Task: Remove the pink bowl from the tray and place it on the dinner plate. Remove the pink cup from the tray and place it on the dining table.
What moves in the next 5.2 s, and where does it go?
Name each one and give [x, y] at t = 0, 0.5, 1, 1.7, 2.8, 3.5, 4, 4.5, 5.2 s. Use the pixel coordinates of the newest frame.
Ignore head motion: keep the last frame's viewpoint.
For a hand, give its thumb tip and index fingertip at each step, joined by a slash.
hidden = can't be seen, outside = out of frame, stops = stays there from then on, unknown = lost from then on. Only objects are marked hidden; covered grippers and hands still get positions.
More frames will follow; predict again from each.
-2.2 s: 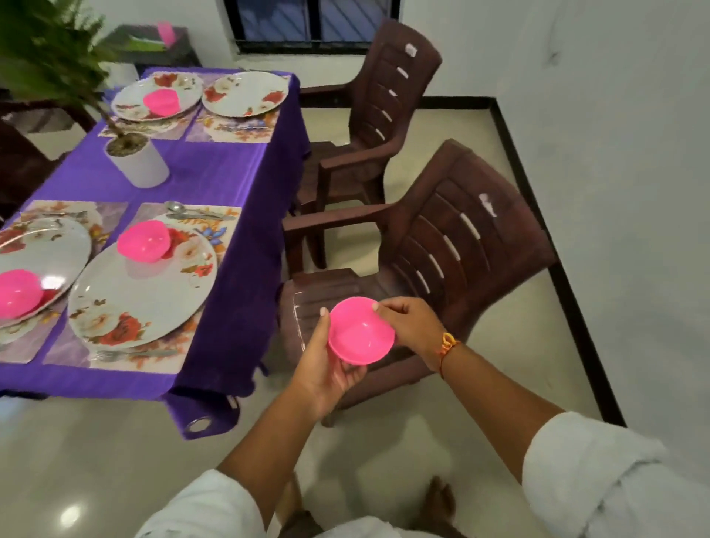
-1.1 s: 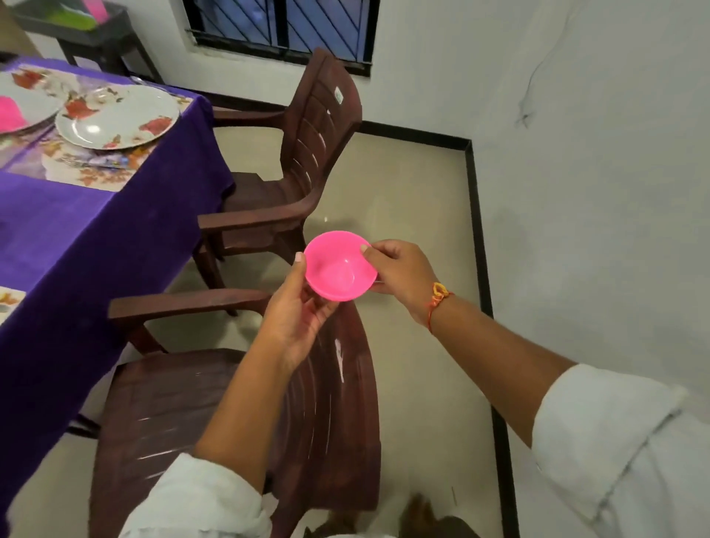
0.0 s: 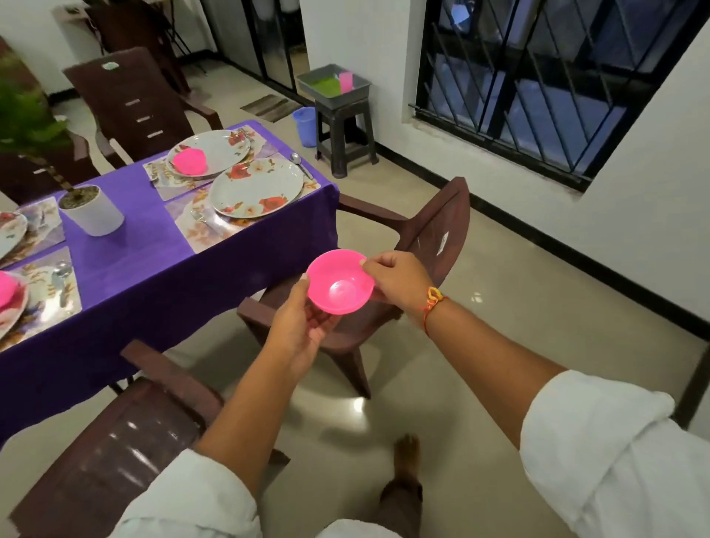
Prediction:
pink bowl: [339, 282] [370, 205] [352, 182] [294, 174] [260, 162] stops
left hand: [314, 273]/[324, 277] [351, 188]/[358, 198] [349, 176]/[357, 192] [310, 186]/[318, 197] [320, 169]/[328, 176] [372, 125]/[377, 128] [374, 73]/[376, 82] [349, 55]/[353, 61] [338, 63]/[333, 69]
right hand: [365, 256]/[362, 264] [390, 187]/[387, 188] [377, 161]/[377, 162] [311, 158]/[311, 162] [282, 141]/[284, 148] [366, 120]/[371, 128] [381, 71]/[382, 78] [358, 56]/[360, 59] [343, 68]/[348, 62]

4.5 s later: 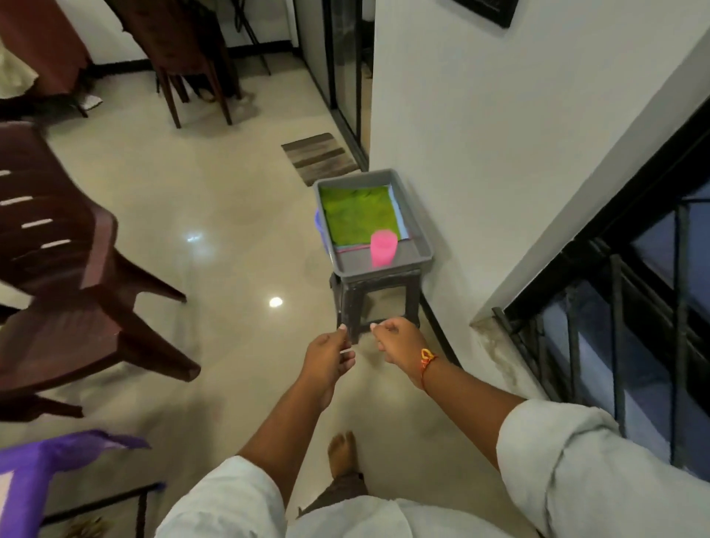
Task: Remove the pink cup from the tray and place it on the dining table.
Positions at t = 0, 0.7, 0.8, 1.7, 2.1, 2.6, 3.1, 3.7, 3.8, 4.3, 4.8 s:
pink plastic cup: [383, 247] [384, 246] [382, 250] [377, 239] [339, 220] [208, 278] [74, 415] outside outside outside outside
left hand: [344, 330]/[352, 341] [361, 245]/[352, 247] [364, 246]/[352, 244] [383, 225]/[367, 222] [350, 201]/[329, 192] [216, 232]/[174, 243] [28, 367]/outside outside outside outside outside
right hand: [373, 326]/[375, 333] [372, 247]/[394, 226] [372, 246]/[392, 222] [372, 210]/[378, 211] [329, 195]/[331, 195] [189, 248]/[179, 242] outside outside outside outside outside

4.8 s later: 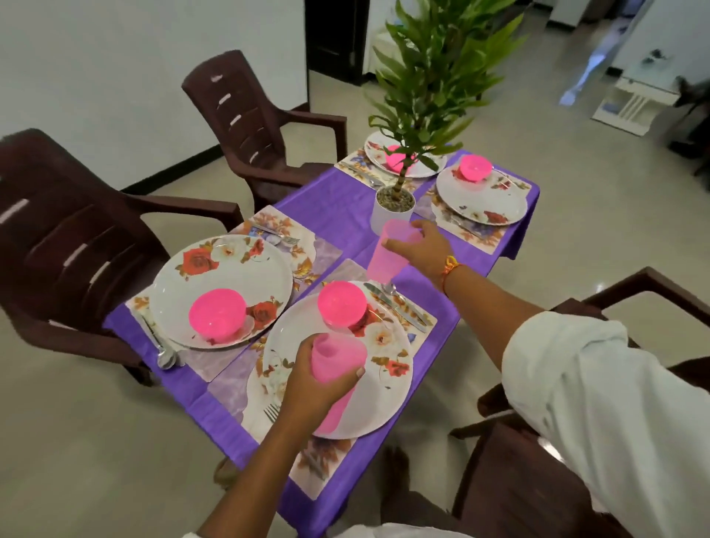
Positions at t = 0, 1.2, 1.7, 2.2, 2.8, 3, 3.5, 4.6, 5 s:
pink plastic cup: [392, 251] [357, 251] stops
pink plastic cup: hidden hidden hidden hidden [498, 139] [501, 127] [479, 133] [476, 138] [476, 138]
pink plastic cup: [335, 379] [398, 307] [455, 265] [488, 199] [511, 174] [511, 169] [512, 154] [535, 122] [548, 110]
left hand: [364, 368]/[325, 332] [417, 288]/[371, 280] [476, 247]/[445, 232] [504, 184]/[479, 181] [527, 159]/[490, 161] [529, 156]/[491, 156] [525, 144]/[493, 144] [543, 113]/[515, 114] [553, 98]/[528, 101]
right hand: [385, 242]/[410, 226] [384, 232]/[391, 232] [454, 243]/[435, 229] [486, 181]/[470, 176] [510, 118]/[499, 121] [508, 114]/[503, 110] [486, 134]/[476, 119] [509, 97]/[491, 102] [541, 100]/[517, 104]

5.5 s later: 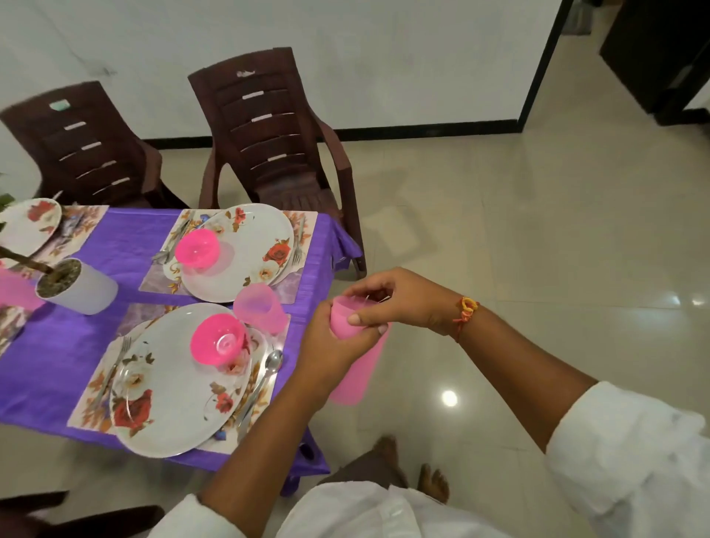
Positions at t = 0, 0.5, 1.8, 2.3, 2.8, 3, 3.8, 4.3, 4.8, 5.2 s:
pink plastic cup: hidden hidden [147, 212] [128, 274] [124, 270] [132, 268] stops
pink plastic cup: [357, 355] [352, 245] [236, 192] [208, 218] [209, 220] [206, 207] [349, 64] [324, 22] [276, 1] [239, 1]
left hand: [384, 324]/[359, 301] [362, 209]/[346, 212] [227, 170]/[204, 200] [201, 197]/[182, 232] [202, 199]/[182, 234] [198, 183]/[176, 217] [342, 37]/[332, 55] [314, 7]/[309, 22] outside outside/[224, 1]
right hand: [350, 316]/[344, 294] [337, 214]/[331, 213] [137, 188]/[129, 183] [125, 263]/[94, 256] [129, 260]/[89, 247] [133, 225]/[129, 226] [337, 52]/[329, 63] [313, 4]/[310, 20] outside/[259, 2] outside/[223, 5]

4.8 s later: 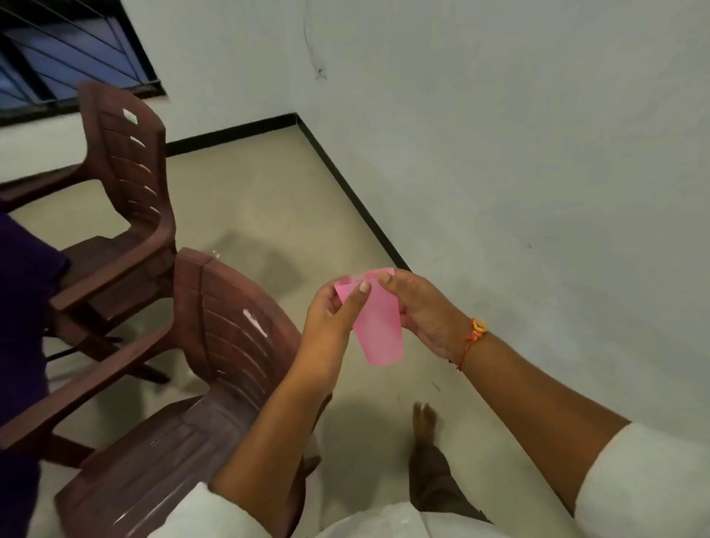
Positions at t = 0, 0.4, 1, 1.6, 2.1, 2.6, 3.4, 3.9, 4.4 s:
pink plastic cup: [375, 318] [367, 213] [251, 120] [177, 56] [75, 38] outside outside outside outside
left hand: [367, 278]/[362, 274] [349, 180]/[349, 190] [225, 90]/[232, 103] [149, 26]/[153, 54] [45, 18]/[53, 33] outside outside outside outside
right hand: [378, 266]/[362, 275] [354, 173]/[343, 193] [226, 85]/[229, 113] [149, 28]/[158, 54] [42, 17]/[51, 40] outside outside outside outside

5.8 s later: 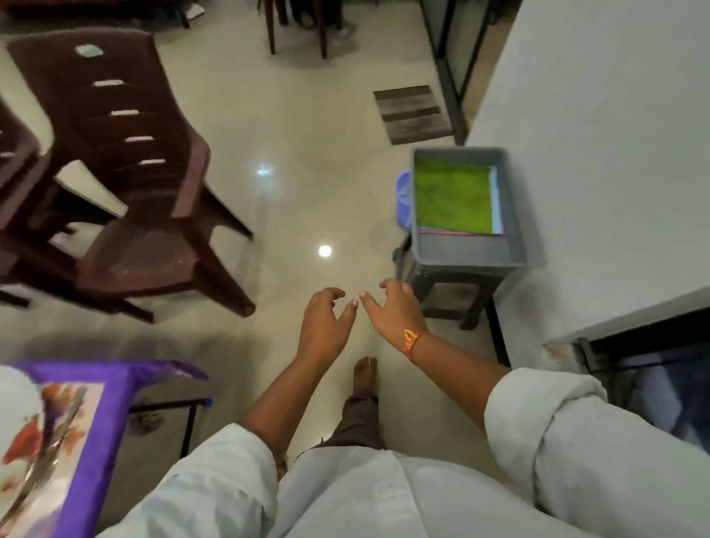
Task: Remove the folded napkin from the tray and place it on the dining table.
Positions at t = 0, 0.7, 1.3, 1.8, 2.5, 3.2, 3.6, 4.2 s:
green-topped stack of cloth napkins: [455, 196] [455, 196] [455, 196] [458, 192] [465, 181] [487, 167] [491, 167] [482, 161]
left hand: [357, 295]/[347, 287] [435, 195]/[428, 200] [446, 192]/[439, 187] [436, 207]/[439, 200] [451, 203]/[453, 203] [481, 149]/[474, 164] [496, 145]/[485, 168] [475, 163]/[475, 162]
right hand: [365, 289]/[383, 283] [463, 206]/[455, 220] [456, 212]/[449, 222] [449, 212]/[449, 223] [459, 203]/[461, 204] [502, 156]/[496, 167] [501, 151]/[498, 154] [479, 170]/[477, 168]

